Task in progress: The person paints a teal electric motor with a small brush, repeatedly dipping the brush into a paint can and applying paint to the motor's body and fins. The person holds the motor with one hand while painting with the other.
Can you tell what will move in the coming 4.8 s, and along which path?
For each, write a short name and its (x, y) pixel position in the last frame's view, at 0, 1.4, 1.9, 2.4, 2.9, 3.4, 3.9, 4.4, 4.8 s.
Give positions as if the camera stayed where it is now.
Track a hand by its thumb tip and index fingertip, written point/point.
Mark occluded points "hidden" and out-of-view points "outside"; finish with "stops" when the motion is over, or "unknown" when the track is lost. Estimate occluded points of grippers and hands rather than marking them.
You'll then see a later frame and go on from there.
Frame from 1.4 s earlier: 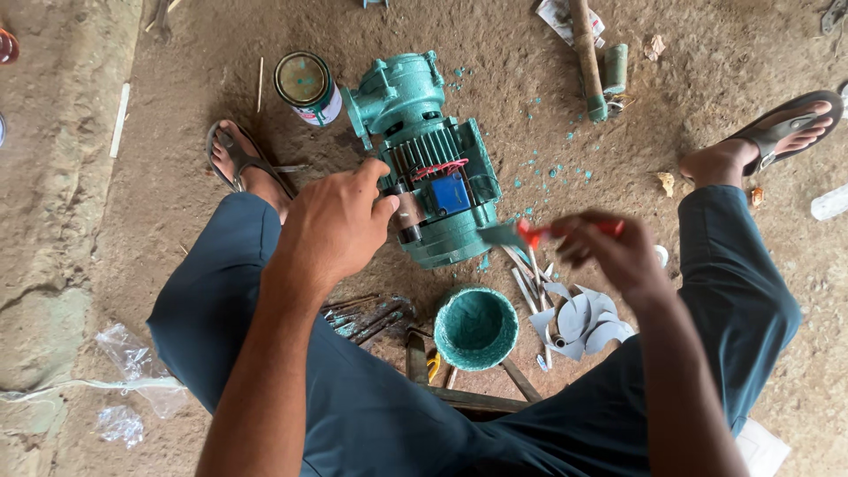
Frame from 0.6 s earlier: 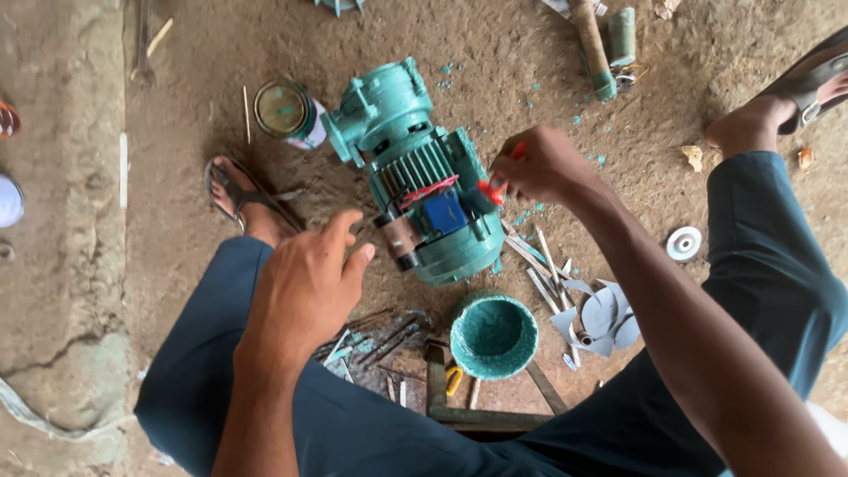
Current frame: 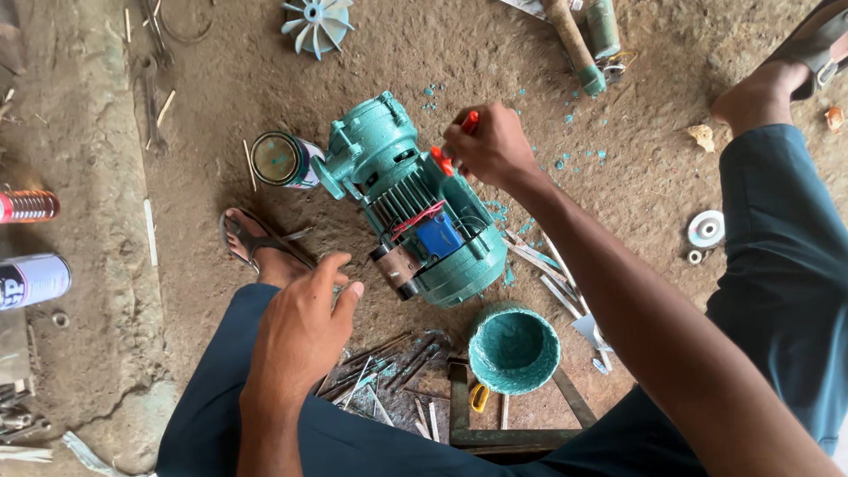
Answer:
small paintbrush with red handle: (448, 155) (488, 222) (461, 186) (465, 186) (473, 190) (446, 160) (457, 175) (435, 144) (475, 164)
left hand: (358, 285)/(341, 256) (370, 281)/(354, 254) (369, 279)/(354, 251) (368, 279)/(352, 253) (373, 278)/(359, 250) (378, 267)/(366, 242) (436, 246)/(418, 207) (473, 264)/(450, 224) (484, 263)/(456, 221)
right hand: (451, 130)/(449, 145) (492, 211)/(491, 221) (465, 167)/(464, 176) (475, 177)/(471, 183) (477, 174)/(479, 191) (454, 144)/(451, 155) (454, 151)/(460, 165) (429, 113)/(436, 127) (470, 137)/(478, 150)

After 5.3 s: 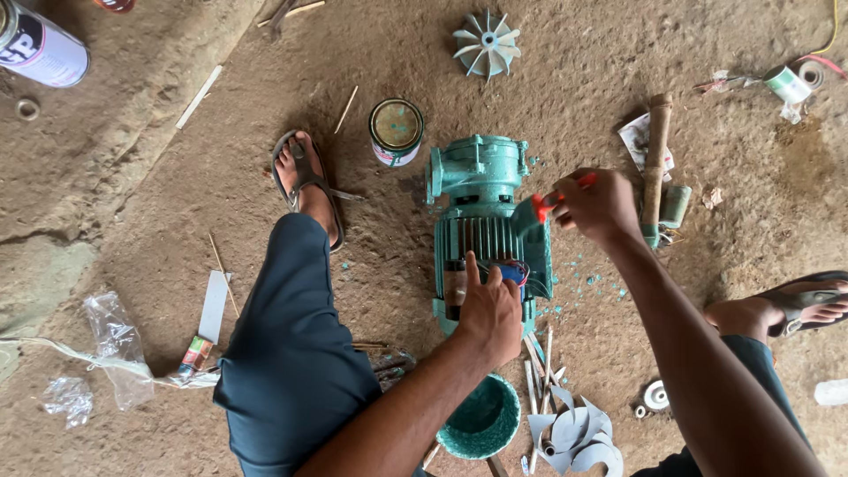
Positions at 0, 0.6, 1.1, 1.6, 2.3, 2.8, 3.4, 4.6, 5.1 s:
small paintbrush with red handle: (549, 204) (564, 268) (554, 252) (555, 268) (543, 277) (549, 308) (539, 241) (572, 224) (480, 219)
left hand: (504, 332)/(509, 274) (506, 329)/(486, 285) (497, 327)/(484, 279) (497, 327)/(484, 280) (469, 304)/(461, 270) (462, 294)/(458, 262) (469, 325)/(467, 276) (516, 338)/(516, 300) (520, 349)/(522, 291)
right hand: (562, 184)/(556, 192) (584, 270)/(574, 265) (562, 266)/(542, 247) (573, 278)/(551, 272) (555, 292)/(530, 277) (556, 315)/(538, 305) (547, 259)/(535, 236) (580, 220)/(562, 212) (475, 201)/(487, 209)

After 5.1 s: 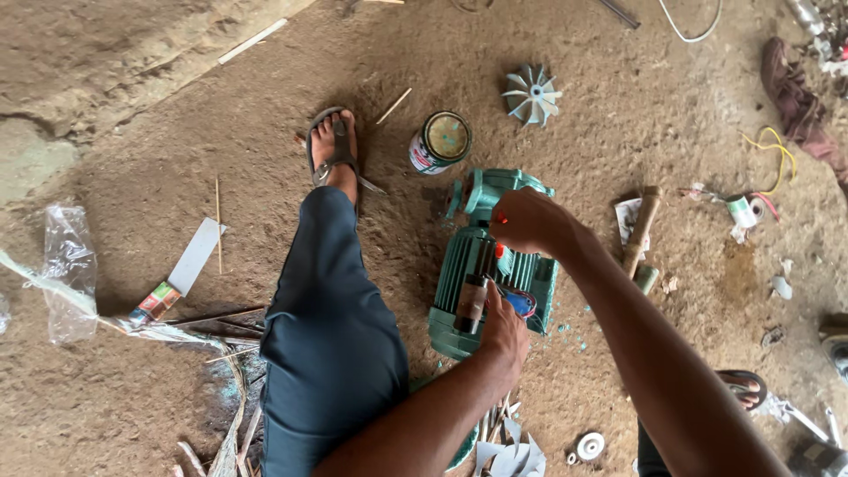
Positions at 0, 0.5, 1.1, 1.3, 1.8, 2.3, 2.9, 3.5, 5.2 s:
small paintbrush with red handle: (500, 245) (510, 226) (566, 268) (580, 271) (532, 235) (576, 272) (560, 272) (472, 441) hidden
left hand: (498, 374)/(509, 321) (506, 367)/(507, 320) (503, 366)/(509, 314) (500, 369)/(510, 317) (513, 367)/(515, 316) (514, 368)/(516, 315) (504, 372)/(510, 319) (495, 316)/(514, 282) (487, 288)/(499, 254)
right hand: (501, 227)/(507, 237) (530, 218)/(517, 217) (591, 267)/(579, 260) (611, 269)/(597, 260) (555, 243)/(540, 235) (605, 278)/(590, 267) (586, 282)/(573, 267) (482, 444)/(475, 435) (490, 382)/(481, 368)

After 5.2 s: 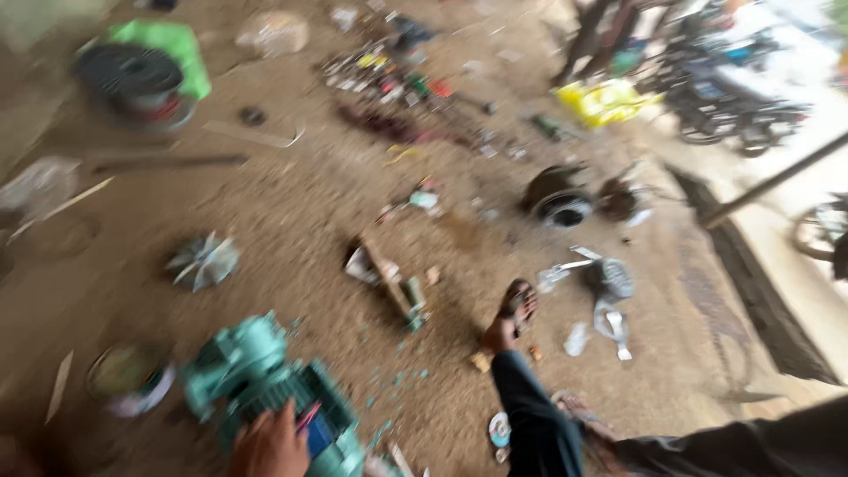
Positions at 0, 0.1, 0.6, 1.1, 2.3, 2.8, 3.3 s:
small paintbrush with red handle: hidden hidden outside outside (329, 350) (296, 378) (312, 338)
left hand: (306, 426)/(290, 390) (311, 421)/(293, 385) (301, 388)/(297, 361) (216, 362)/(191, 336) (208, 361)/(175, 339) (177, 381)/(152, 353) (192, 363)/(170, 341)
right hand: outside outside outside outside (329, 329)/(335, 338) (295, 355)/(298, 365) (320, 320)/(317, 327)

